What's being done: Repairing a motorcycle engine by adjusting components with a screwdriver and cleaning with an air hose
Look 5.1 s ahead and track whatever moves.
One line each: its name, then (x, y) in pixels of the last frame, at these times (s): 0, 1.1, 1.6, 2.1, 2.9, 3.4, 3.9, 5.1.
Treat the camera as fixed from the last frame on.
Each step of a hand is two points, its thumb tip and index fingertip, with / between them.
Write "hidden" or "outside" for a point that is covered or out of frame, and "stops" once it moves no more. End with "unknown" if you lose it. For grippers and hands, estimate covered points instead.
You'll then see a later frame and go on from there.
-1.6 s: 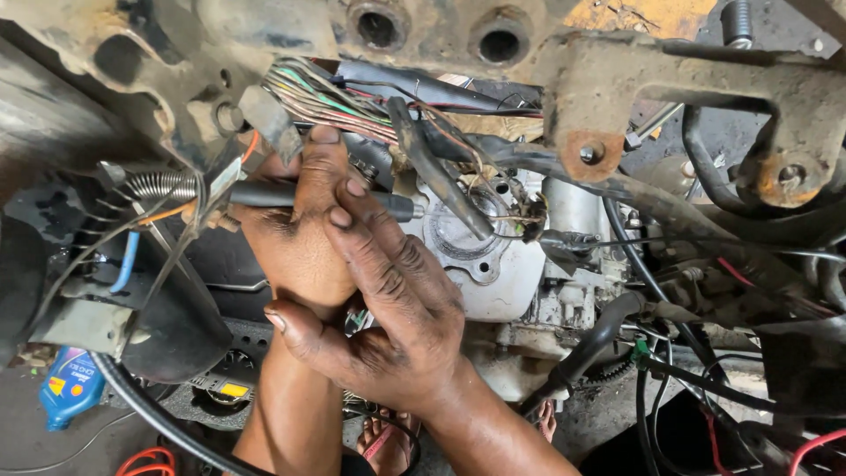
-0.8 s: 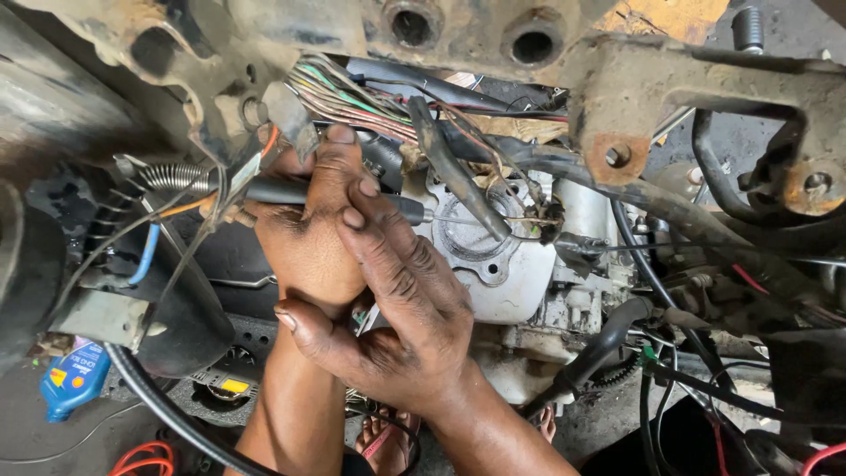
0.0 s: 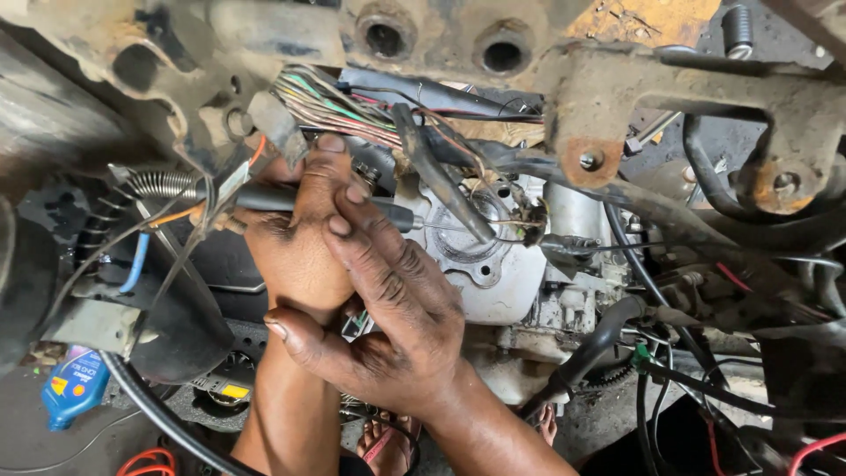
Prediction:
black rotary tool handpiece with long bit: (321, 205) outside outside outside (586, 432) (571, 413) (565, 371) (554, 369)
left hand: (326, 156)/(325, 168) outside outside outside (523, 447)/(530, 392) (504, 362)/(482, 356) (510, 339)/(488, 291) (495, 338)/(488, 316)
right hand: (281, 313)/(333, 227) outside outside outside/(836, 424) (619, 439)/(652, 368) (559, 394)/(618, 383) (579, 389)/(597, 342) (565, 382)/(592, 343)

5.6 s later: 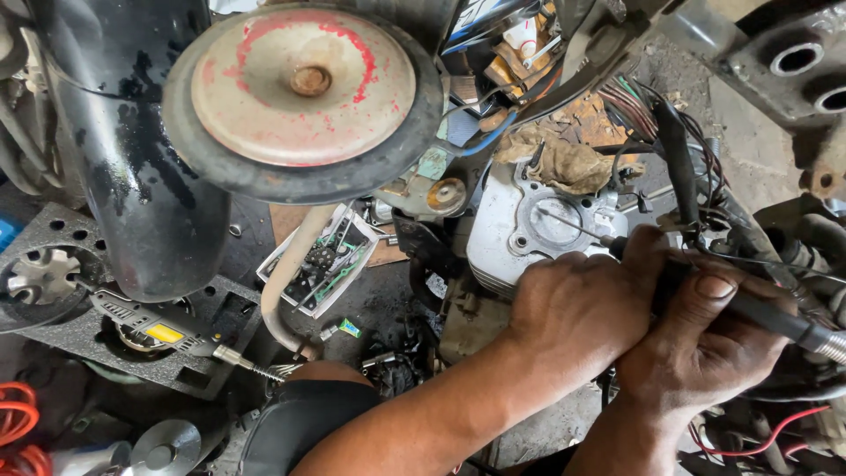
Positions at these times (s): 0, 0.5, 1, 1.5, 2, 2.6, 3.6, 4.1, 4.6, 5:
black rotary tool handpiece with long bit: (698, 284) (698, 285) (703, 290) (700, 288) (704, 287) (710, 283) (716, 282) (713, 276) (713, 273) (715, 267)
left hand: (650, 260)/(628, 248) (653, 265)/(634, 243) (654, 272)/(633, 252) (654, 267)/(634, 244) (659, 268)/(639, 250) (651, 288)/(614, 324) (671, 270)/(647, 248) (654, 274)/(626, 301) (665, 262)/(640, 244) (663, 264)/(637, 265)
right hand: (725, 278)/(724, 272) (726, 279)/(722, 280) (732, 287)/(725, 276) (731, 281)/(723, 275) (734, 281)/(727, 276) (730, 274)/(730, 278) (742, 276)/(741, 274) (738, 264)/(736, 269) (739, 257)/(731, 265) (743, 255)/(734, 260)

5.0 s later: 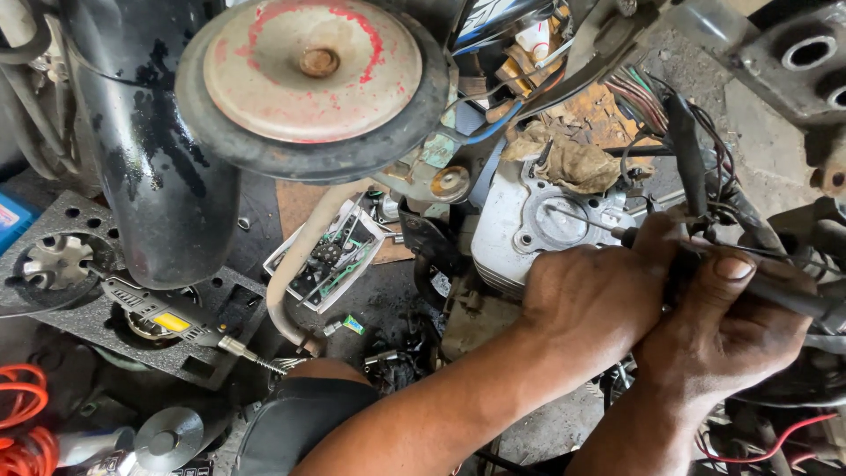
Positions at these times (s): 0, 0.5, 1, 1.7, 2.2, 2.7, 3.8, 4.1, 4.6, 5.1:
black rotary tool handpiece with long bit: (716, 271) (721, 267) (724, 260) (717, 251) stops
left hand: (665, 268)/(639, 270) (664, 257)/(649, 231) (666, 259)/(642, 235) (652, 247)/(637, 241) (656, 250)/(643, 241) (660, 254)/(647, 239) (662, 252)/(646, 244) stops
right hand: (744, 258)/(736, 265) (748, 254)/(735, 263) (747, 242)/(735, 248) (737, 233)/(712, 250) (743, 224)/(721, 243) (747, 224)/(719, 245) (753, 231)/(716, 277) (750, 228)/(718, 252) (742, 223)/(703, 255) (750, 225)/(708, 263)

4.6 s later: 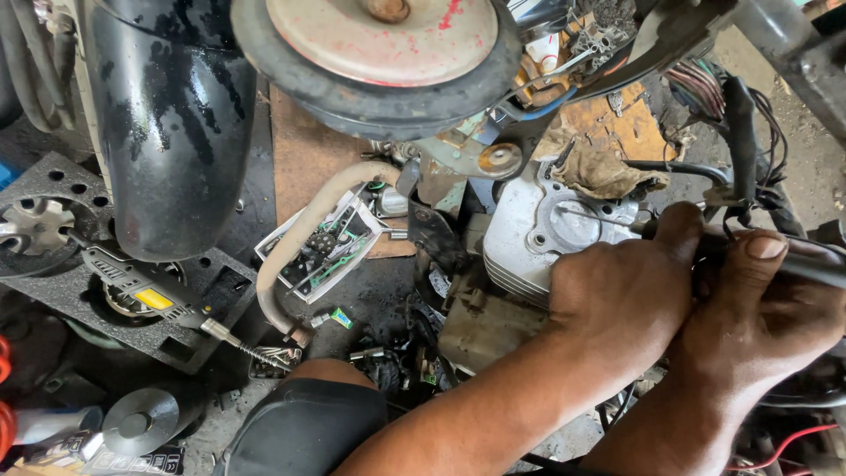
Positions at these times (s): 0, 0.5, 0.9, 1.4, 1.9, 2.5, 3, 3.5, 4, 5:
left hand: (684, 251)/(672, 242) (687, 244)/(676, 241) (688, 243)/(672, 242) (679, 246)/(665, 243) (677, 240)/(665, 242) (673, 249)/(661, 248) (673, 246)/(657, 247) (677, 248)/(661, 247) (668, 239)/(658, 243) (678, 247)/(664, 240)
right hand: (775, 226)/(726, 257) (781, 229)/(730, 265) (781, 228)/(725, 269) (774, 228)/(742, 245) (764, 224)/(737, 235) (768, 230)/(733, 246) (769, 231)/(732, 262) (770, 231)/(738, 251) stops

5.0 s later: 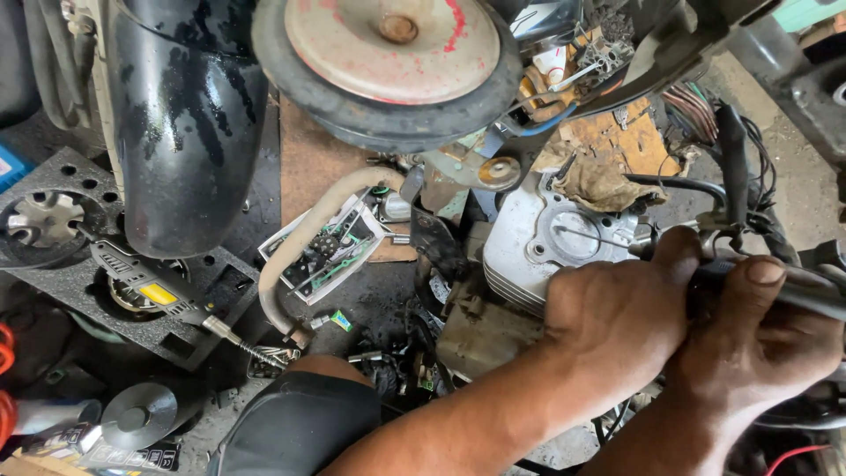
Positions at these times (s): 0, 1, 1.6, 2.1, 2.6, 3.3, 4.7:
black rotary tool handpiece with long bit: (747, 278) (741, 279) (749, 280) (741, 272) (722, 401) outside (446, 315)
left hand: (684, 271)/(670, 264) (678, 260)/(680, 278) (680, 263)/(670, 271) (681, 269)/(662, 269) (715, 435)/(708, 370) outside (145, 242)/(128, 257)
right hand: (775, 258)/(743, 276) (766, 259)/(740, 289) (777, 258)/(734, 280) (764, 258)/(743, 295) unknown

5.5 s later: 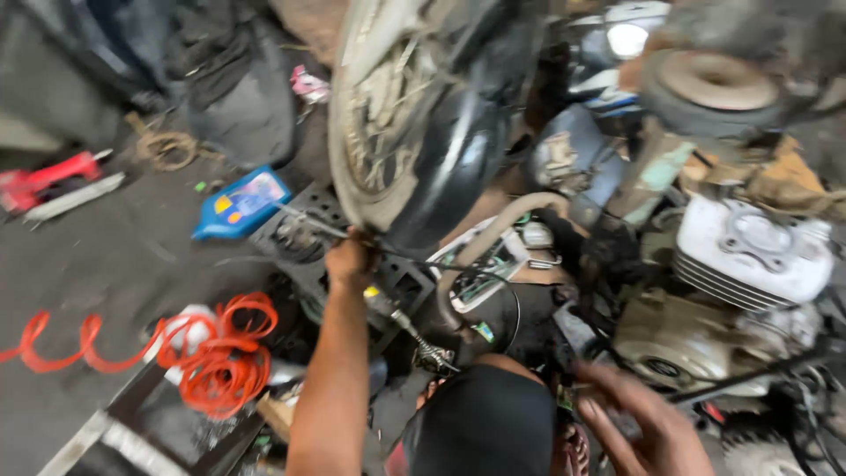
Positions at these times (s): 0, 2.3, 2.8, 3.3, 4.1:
left hand: (351, 231)/(360, 238) outside unknown

